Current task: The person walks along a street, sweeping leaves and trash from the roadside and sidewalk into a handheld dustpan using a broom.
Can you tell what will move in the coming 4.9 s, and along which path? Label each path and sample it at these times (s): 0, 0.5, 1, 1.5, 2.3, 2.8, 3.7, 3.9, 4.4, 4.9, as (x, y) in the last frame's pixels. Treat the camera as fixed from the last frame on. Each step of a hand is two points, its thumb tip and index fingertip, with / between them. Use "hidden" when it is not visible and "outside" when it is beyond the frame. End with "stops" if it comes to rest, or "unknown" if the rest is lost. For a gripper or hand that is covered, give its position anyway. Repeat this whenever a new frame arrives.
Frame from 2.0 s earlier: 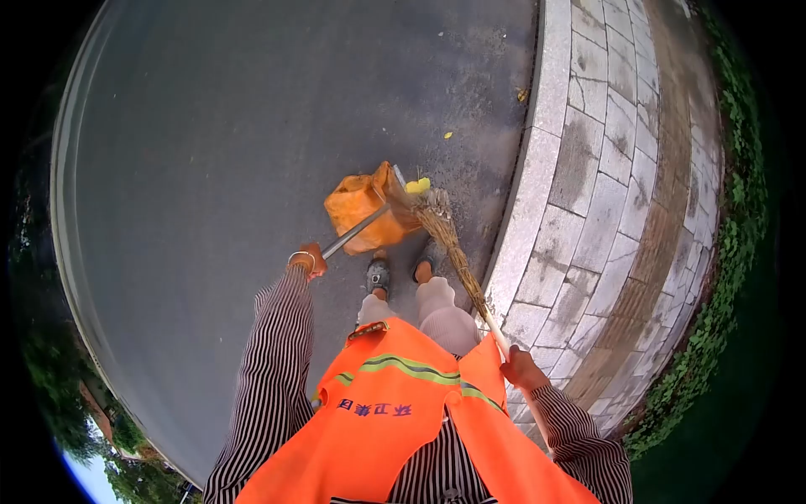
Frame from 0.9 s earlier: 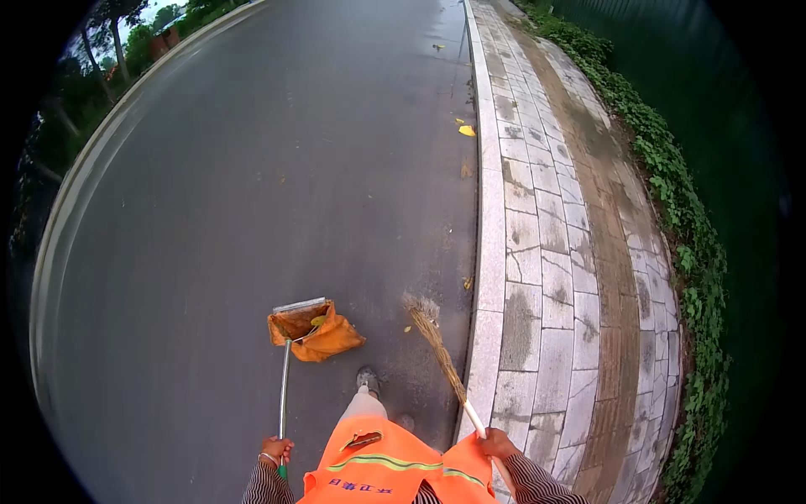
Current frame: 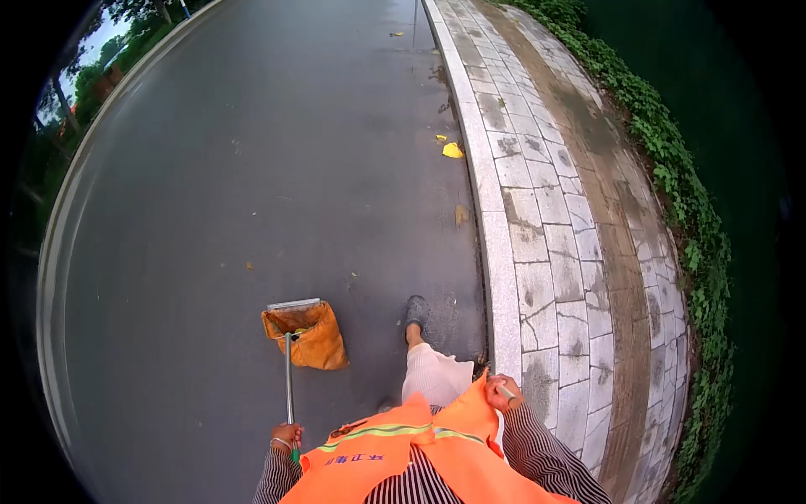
orange long-handled dustpan: (304, 338) (299, 220) (303, 149) (323, 90) (362, 53) (391, 56) (390, 57) (386, 53) (368, 24) (347, 15)
straw broom with white handle: (496, 409) (477, 207) (447, 126) (425, 69) (428, 82) (410, 69) (399, 63) (399, 56) (408, 33) (413, 13)
large yellow leaf: (452, 151) (452, 151) (452, 151) (441, 114) (430, 70) (417, 50) hidden hidden hidden hidden
small yellow leaf: (441, 137) (441, 137) (441, 137) (439, 108) (425, 70) (413, 53) (406, 52) (402, 51) hidden hidden
left hand: (300, 428)/(299, 431) (297, 300)/(295, 301) (286, 188)/(287, 187) (307, 112)/(305, 111) (321, 56)/(320, 55) (352, 49)/(351, 49) (364, 52)/(364, 53) (350, 51)/(350, 51) (334, 32)/(333, 32) (337, 23)/(338, 22)
right hand: (495, 374)/(501, 377) (475, 200)/(480, 203) (447, 125)/(451, 126) (424, 72)/(427, 72) (419, 84)/(420, 82) (396, 68)/(396, 68) (387, 61)/(387, 61) (390, 56)/(390, 55) (409, 33)/(411, 32) (412, 14)/(414, 14)

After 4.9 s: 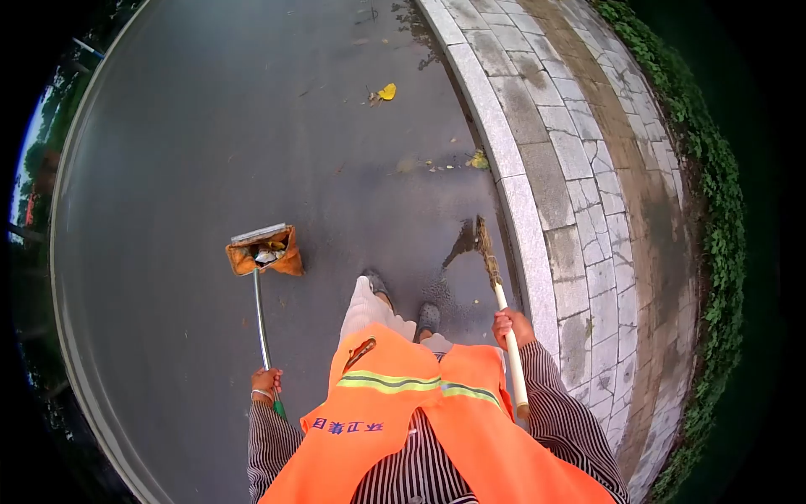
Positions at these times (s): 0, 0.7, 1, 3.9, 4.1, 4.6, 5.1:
orange long-handled dustpan: (264, 253) (243, 187) (246, 132) hidden outside stops
straw broom with white handle: (499, 290) (422, 151) (428, 135) hidden (293, 30) outside (329, 1)
mottled greenish leaf: (479, 160) (479, 160) (478, 159) (369, 87) (369, 87) (369, 87) (367, 56)
heart-shaped yellow leaf: (388, 92) (388, 92) (388, 92) (388, 92) (388, 92) (353, 54) (358, 62)
left hand: (277, 371)/(278, 372) (226, 263)/(225, 265) (216, 195)/(216, 196) unknown
right hand: (498, 312)/(506, 317) (416, 169)/(417, 169) (414, 150)/(414, 150) unknown

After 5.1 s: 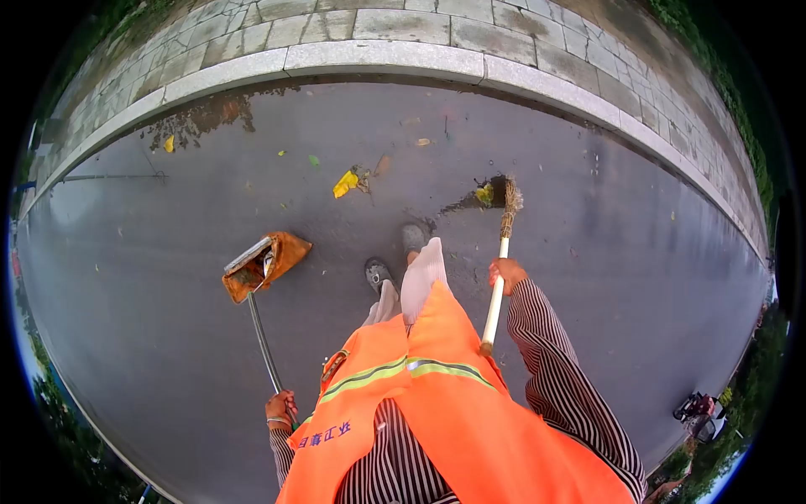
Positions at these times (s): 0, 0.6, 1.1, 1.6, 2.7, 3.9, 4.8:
orange long-handled dustpan: (263, 267) (263, 253) (259, 259) (233, 281) (259, 243) (245, 248) (238, 248)
straw broom with white handle: (504, 246) (481, 186) (427, 195) (428, 217) (382, 243) (355, 286) (317, 278)
mottled greenish leaf: (485, 194) (416, 163) (416, 163) (389, 168) (304, 199) hidden hidden
left hand: (288, 392)/(288, 393) (294, 383)/(295, 384) (299, 387)/(298, 387) (247, 393)/(247, 392) (225, 313)/(223, 305) (214, 281)/(214, 278) (214, 286)/(215, 281)
right hand: (491, 265)/(492, 268) (489, 228)/(492, 229) (447, 226)/(451, 228) (429, 251)/(434, 253) (387, 273)/(397, 277) (361, 332)/(375, 327) (340, 320)/(351, 310)

